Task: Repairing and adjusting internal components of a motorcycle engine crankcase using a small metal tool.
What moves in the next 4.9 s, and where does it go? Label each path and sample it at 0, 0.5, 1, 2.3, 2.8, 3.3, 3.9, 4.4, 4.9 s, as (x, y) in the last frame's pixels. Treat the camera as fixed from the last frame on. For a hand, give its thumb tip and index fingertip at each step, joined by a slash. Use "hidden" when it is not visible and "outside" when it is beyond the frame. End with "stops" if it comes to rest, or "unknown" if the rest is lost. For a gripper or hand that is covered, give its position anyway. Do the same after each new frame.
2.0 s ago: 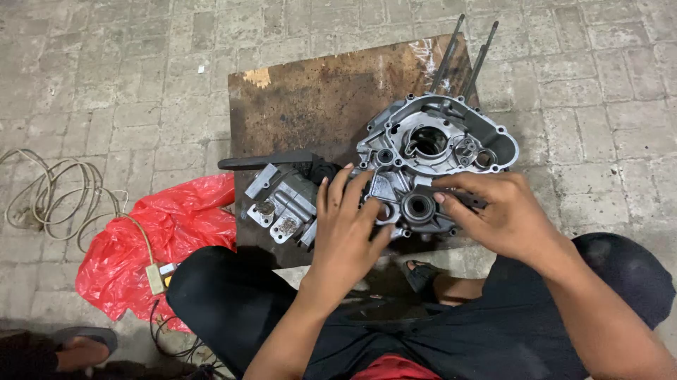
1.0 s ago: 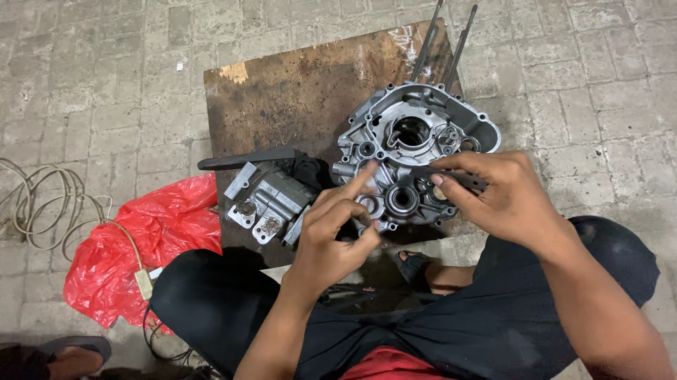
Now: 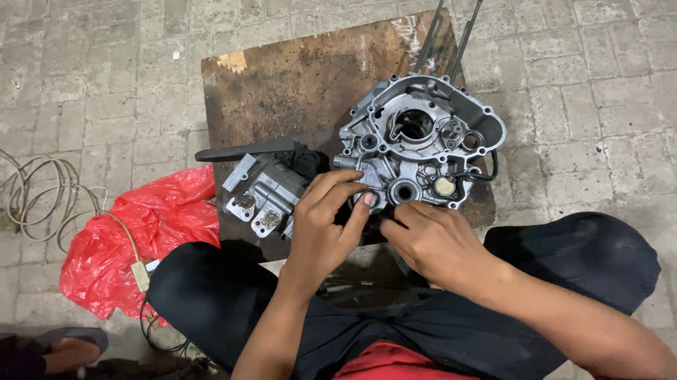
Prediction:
flat dark metal scraper blade: (394, 220) (390, 239) hidden (432, 210) (420, 208) (415, 220) (401, 238) (408, 207) (429, 185)
left hand: (370, 194)/(370, 189) (368, 200)/(366, 189) (371, 195)/(369, 189) (381, 213)/(380, 196) (362, 187)/(371, 181) (369, 196)/(372, 194) (358, 192)/(371, 188) (355, 194)/(373, 186) (361, 210)/(379, 179)
right hand: (386, 225)/(397, 234) (389, 252)/(395, 254) (386, 224)/(405, 235) (424, 210)/(426, 210) (420, 211)/(409, 208) (412, 220)/(401, 216) (396, 242)/(396, 239) (401, 205)/(394, 203) (426, 191)/(423, 187)

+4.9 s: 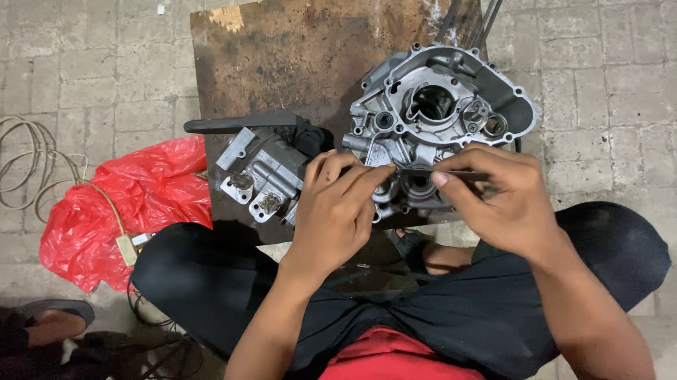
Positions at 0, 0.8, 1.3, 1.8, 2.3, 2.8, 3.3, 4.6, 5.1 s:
flat dark metal scraper blade: (444, 173) (455, 193) (460, 193) (429, 220) (436, 234) (418, 216) hidden (414, 223) (420, 221)
left hand: (369, 197)/(391, 164) (405, 227)/(396, 165) (387, 208)/(387, 183) (385, 197)/(398, 183) (391, 201)/(397, 188) (391, 199)/(396, 186) (395, 198)/(398, 186) (392, 199)/(397, 185) (378, 192)/(397, 187)
right hand: (440, 180)/(437, 175) (453, 202)/(448, 190) (459, 202)/(460, 191) (427, 232)/(424, 224) (429, 242)/(431, 243) (417, 221)/(431, 234) (423, 210)/(422, 217) (413, 234)/(404, 209) (424, 229)/(411, 214)

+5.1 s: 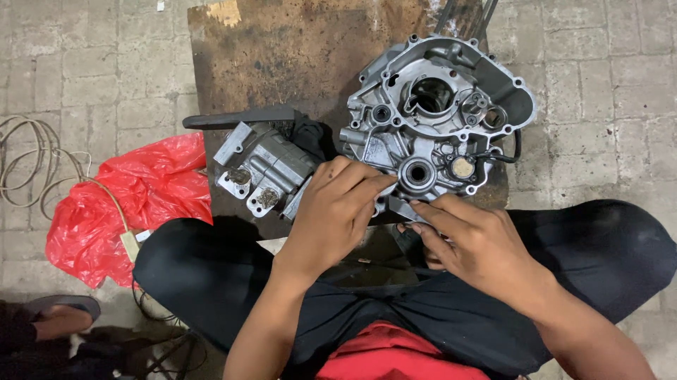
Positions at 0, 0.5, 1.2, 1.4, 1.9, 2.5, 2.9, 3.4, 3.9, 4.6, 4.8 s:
flat dark metal scraper blade: (420, 218) (424, 212) (440, 203) (422, 212) (410, 214) (412, 207) (432, 210) (427, 214) stops
left hand: (377, 188)/(396, 184) (392, 205)/(390, 203) (387, 195)/(387, 197) (396, 204)/(388, 207) (391, 198)/(388, 201) (389, 195)/(386, 197) (391, 197)/(386, 198) (386, 200)/(389, 198) (389, 195)/(394, 192) (393, 200)/(393, 194) (395, 201)/(391, 196)
right hand: (423, 226)/(410, 211) (434, 218)/(419, 207) (442, 209)/(432, 201) (427, 213)/(421, 211) (408, 215)/(402, 208) (416, 214)/(409, 209) (431, 205)/(421, 202) (425, 211)/(419, 215) (428, 213)/(420, 214) stops

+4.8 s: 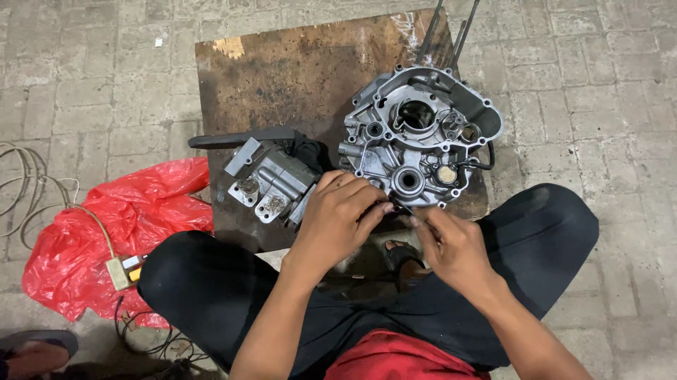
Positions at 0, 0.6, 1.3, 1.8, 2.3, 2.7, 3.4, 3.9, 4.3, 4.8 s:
flat dark metal scraper blade: (420, 221) (423, 215) (510, 165) (481, 173) (494, 180) (503, 166) (475, 154) (473, 155) (464, 171) (469, 163)
left hand: (389, 204)/(385, 200) (387, 206)/(383, 202) (403, 221)/(399, 203) (427, 212)/(418, 178) (456, 209)/(467, 187) (452, 200)/(443, 176) (458, 202)/(443, 181) (413, 160)/(409, 180) (431, 171)/(419, 174) (422, 176)/(420, 173)
right hand: (419, 222)/(414, 220) (423, 217)/(416, 219) (514, 161)/(502, 173) (483, 169)/(473, 171) (492, 175)/(482, 176) (494, 162)/(493, 173) (474, 165)/(473, 153) (467, 160)/(464, 155) (456, 172)/(451, 172) (456, 164)/(453, 162)

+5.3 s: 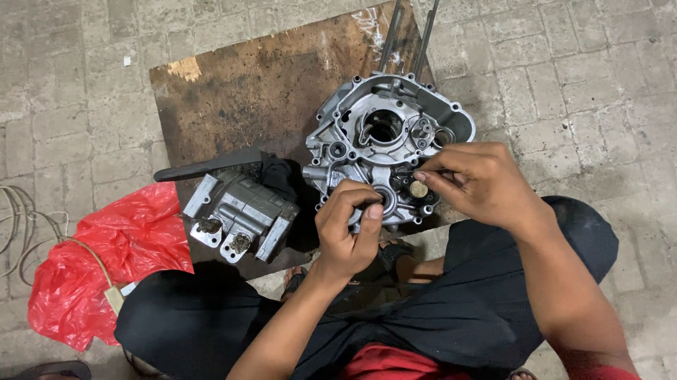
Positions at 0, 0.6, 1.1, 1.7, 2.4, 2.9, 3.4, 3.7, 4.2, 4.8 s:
flat dark metal scraper blade: (438, 174) (432, 174) (432, 161) (433, 162) (435, 166) (435, 172) (438, 167) (436, 169) (436, 178) (435, 172)

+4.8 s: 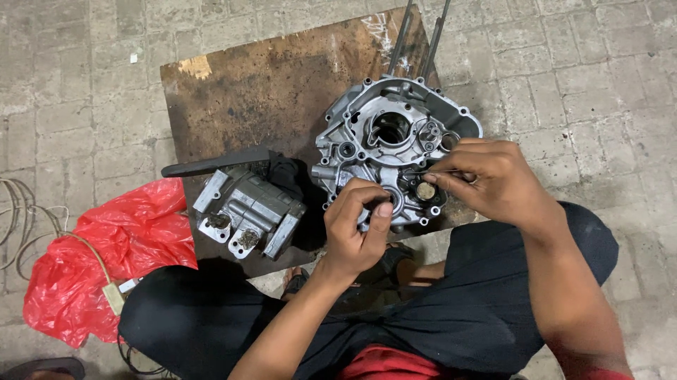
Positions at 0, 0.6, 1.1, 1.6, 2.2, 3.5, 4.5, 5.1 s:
flat dark metal scraper blade: (444, 174) (445, 172) (444, 175) (433, 182) (446, 164) (442, 174) (448, 169) (442, 181)
left hand: (386, 201)/(390, 196) (386, 200)/(390, 195) (387, 199)/(390, 195) (407, 203)/(393, 178) (386, 197)/(384, 202) (379, 193)/(388, 191) (386, 193)/(391, 195) (404, 202)/(391, 205)
right hand: (433, 177)/(433, 179) (433, 175)/(432, 175) (430, 175)/(430, 177) (435, 183)/(435, 185) (445, 168)/(450, 165) (431, 181)/(432, 183) (449, 170)/(448, 170) (433, 183)/(439, 186)

